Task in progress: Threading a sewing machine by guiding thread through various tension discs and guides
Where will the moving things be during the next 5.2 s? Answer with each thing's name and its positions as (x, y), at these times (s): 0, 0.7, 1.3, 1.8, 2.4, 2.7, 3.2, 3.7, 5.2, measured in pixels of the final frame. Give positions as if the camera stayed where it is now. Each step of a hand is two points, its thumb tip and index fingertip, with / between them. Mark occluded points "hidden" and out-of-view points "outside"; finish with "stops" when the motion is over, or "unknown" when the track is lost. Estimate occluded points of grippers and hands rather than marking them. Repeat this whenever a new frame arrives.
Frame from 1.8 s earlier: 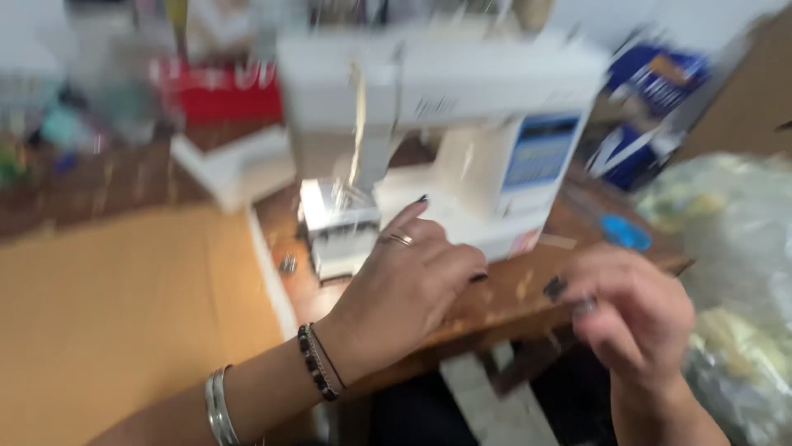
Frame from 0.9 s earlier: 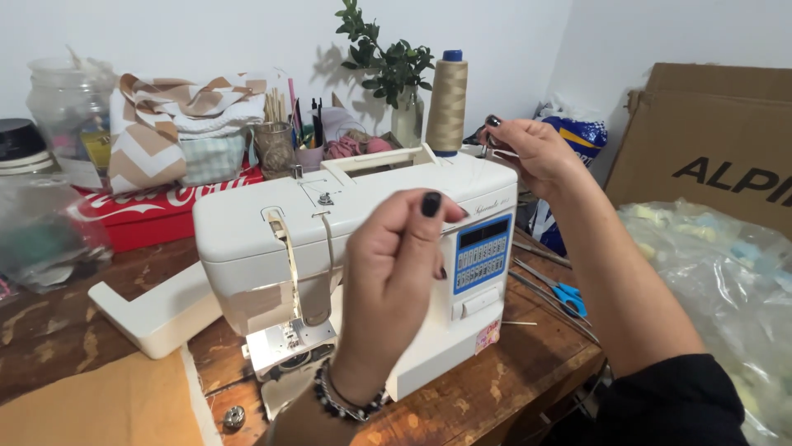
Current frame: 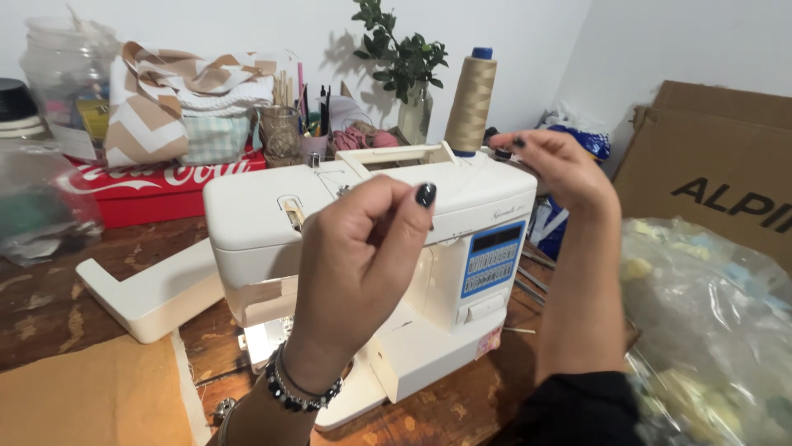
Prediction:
beige thread strand: (465, 183) (480, 189) (475, 186) (462, 191) (454, 194) (460, 200) (458, 190) (473, 194) (470, 201)
left hand: (425, 198)/(418, 235) (456, 226)/(446, 253) (394, 194)/(405, 221) (456, 266)/(460, 263) (409, 232)/(401, 249) (428, 244)/(420, 257) (411, 230)/(405, 242) (438, 233)/(437, 239) (428, 264)/(423, 283)
right hand: (519, 144)/(494, 144) (515, 143)/(521, 154) (514, 140)/(496, 143) (561, 209)/(551, 232) (509, 144)/(507, 145) (524, 161)/(519, 161) (492, 140)/(487, 139) (507, 153)/(500, 151) (520, 154)/(516, 155)

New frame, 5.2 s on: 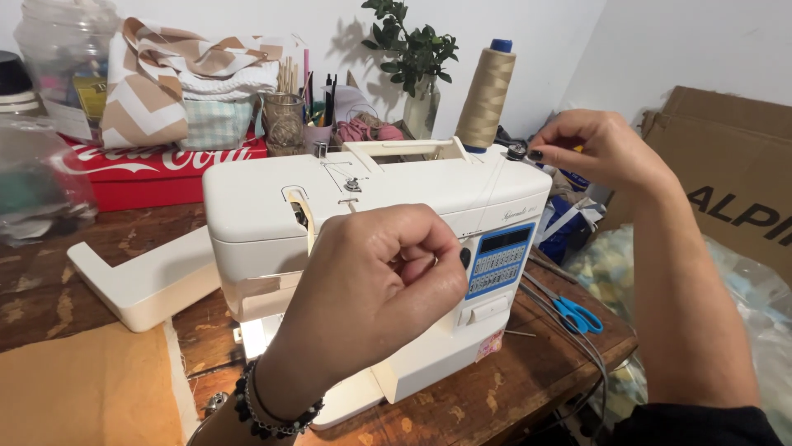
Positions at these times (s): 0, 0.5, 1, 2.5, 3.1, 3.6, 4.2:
beige thread strand: (488, 198) (486, 201) (510, 193) (503, 196) (497, 196) (514, 210) (506, 205)
left hand: (448, 264)/(444, 284) (448, 271)/(449, 289) (466, 267)/(464, 280) (467, 253)/(467, 269) (460, 261)/(455, 276) (497, 287)/(496, 300) (485, 270)/(485, 282)
right hand: (539, 152)/(534, 153) (506, 140)/(506, 141) (528, 147)/(504, 139) (553, 105)/(505, 137) (547, 124)/(516, 141) (557, 124)/(508, 139) (552, 130)/(520, 148)

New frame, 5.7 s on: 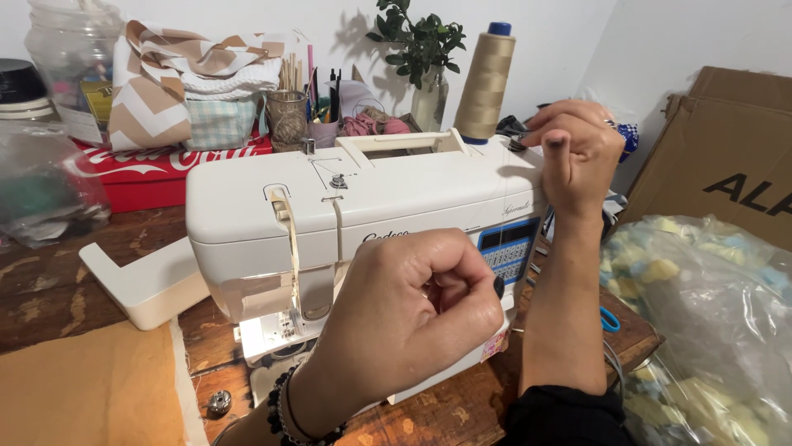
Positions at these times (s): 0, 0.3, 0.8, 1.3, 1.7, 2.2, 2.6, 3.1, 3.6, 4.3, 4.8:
left hand: (484, 306)/(481, 315) (485, 308)/(481, 320) (487, 308)/(482, 320) (485, 307)/(482, 317) (486, 306)/(481, 318) (482, 299)/(482, 311) (481, 286)/(482, 305) (478, 289)/(478, 302) (471, 292)/(471, 306) (472, 282)/(469, 292) (473, 279)/(468, 292)
right hand: (561, 129)/(523, 146) (570, 126)/(529, 141) (557, 124)/(510, 133) (565, 127)/(525, 138) (566, 129)/(525, 142) (559, 122)/(510, 130) (564, 122)/(522, 129) (580, 121)/(524, 143) (576, 110)/(522, 130) (567, 110)/(515, 126) (590, 110)/(533, 139)

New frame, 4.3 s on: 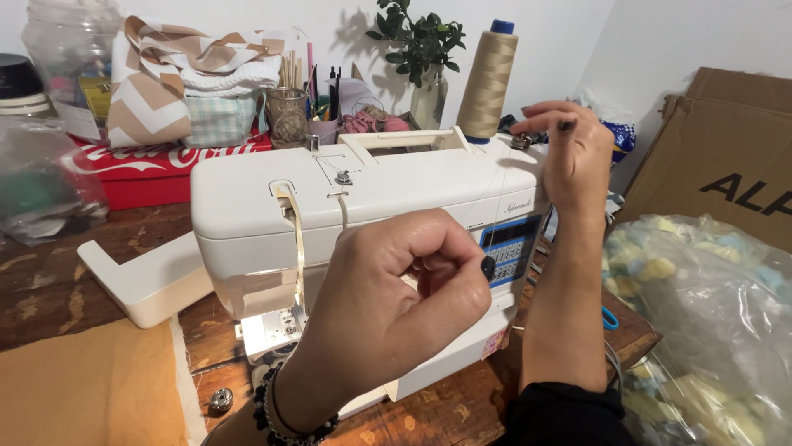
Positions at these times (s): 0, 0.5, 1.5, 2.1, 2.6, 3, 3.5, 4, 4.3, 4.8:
beige thread strand: (499, 204) (498, 205) (506, 209) (510, 211) (508, 206) (519, 218) (511, 217) (502, 202) stops
left hand: (478, 281)/(475, 291) (478, 278)/(473, 291) (484, 277)/(491, 284) (486, 281)/(489, 293) (485, 281)/(487, 295) (527, 292)/(532, 299) (500, 293)/(505, 300) (472, 262)/(476, 281) (471, 263)/(475, 282) (477, 270)/(483, 286)
right hand: (570, 113)/(516, 128) (593, 112)/(535, 140) (570, 115)/(526, 132) (566, 117)/(514, 130) (567, 117)/(516, 133) (569, 113)/(510, 128) (576, 114)/(533, 138) (582, 114)/(532, 138) (578, 114)/(536, 139) (569, 122)/(529, 139)

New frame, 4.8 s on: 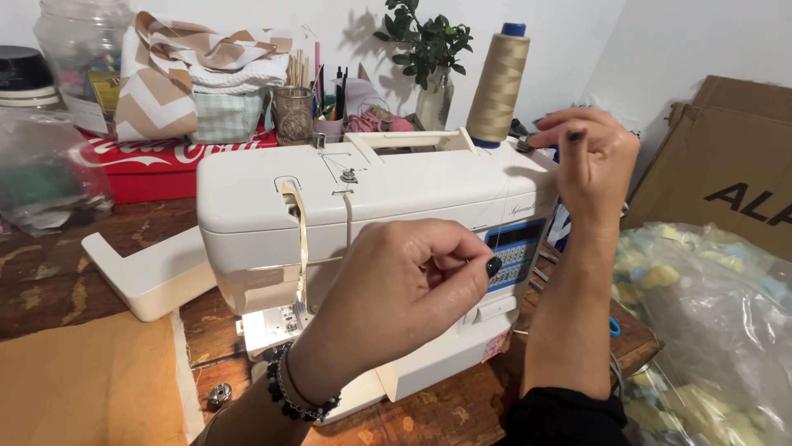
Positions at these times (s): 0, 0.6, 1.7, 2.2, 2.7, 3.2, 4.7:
beige thread strand: (505, 204) (528, 224) (493, 194) (493, 195) (495, 196) (492, 197) (494, 190)
left hand: (478, 267)/(484, 284) (524, 307)/(535, 312) (461, 253)/(474, 251) (459, 252)/(473, 255) (459, 249)/(481, 247) (457, 247)/(478, 247) (466, 241)/(483, 233)
right hand: (574, 121)/(533, 139) (575, 119)/(534, 137) (578, 119)/(536, 138) (554, 124)/(517, 135) (562, 123)/(520, 133) (573, 129)/(522, 136) (568, 134)/(536, 144)

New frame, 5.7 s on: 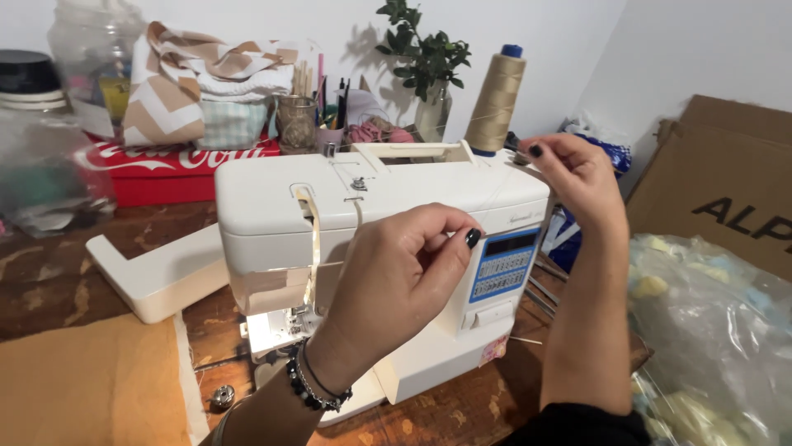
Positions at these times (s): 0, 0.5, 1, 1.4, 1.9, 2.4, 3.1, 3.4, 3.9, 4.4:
small metal bobbin: (522, 156) (541, 148) (569, 136) (603, 121) (530, 148) (524, 148) (522, 154) stops
beige thread strand: (495, 195) (499, 198) (489, 191) (481, 185) (469, 178) (476, 170) (481, 178) (484, 179) (479, 175) (492, 200)
left hand: (464, 239)/(476, 231) (462, 240)/(479, 236) (281, 222)/(290, 215) (513, 261)/(531, 254) (415, 195)/(423, 185) (418, 195)/(421, 196) (428, 204)/(428, 204) (430, 205)/(428, 205) (429, 204)/(426, 209) (460, 248)/(450, 267)
right hand: (536, 148)/(522, 149) outside (747, 2)/(788, 1) (602, 137)/(591, 106) (541, 146)/(520, 143) (537, 131)/(519, 141) (542, 144)/(524, 143) (541, 154)/(524, 174) (551, 115)/(524, 141) (556, 129)/(521, 143)

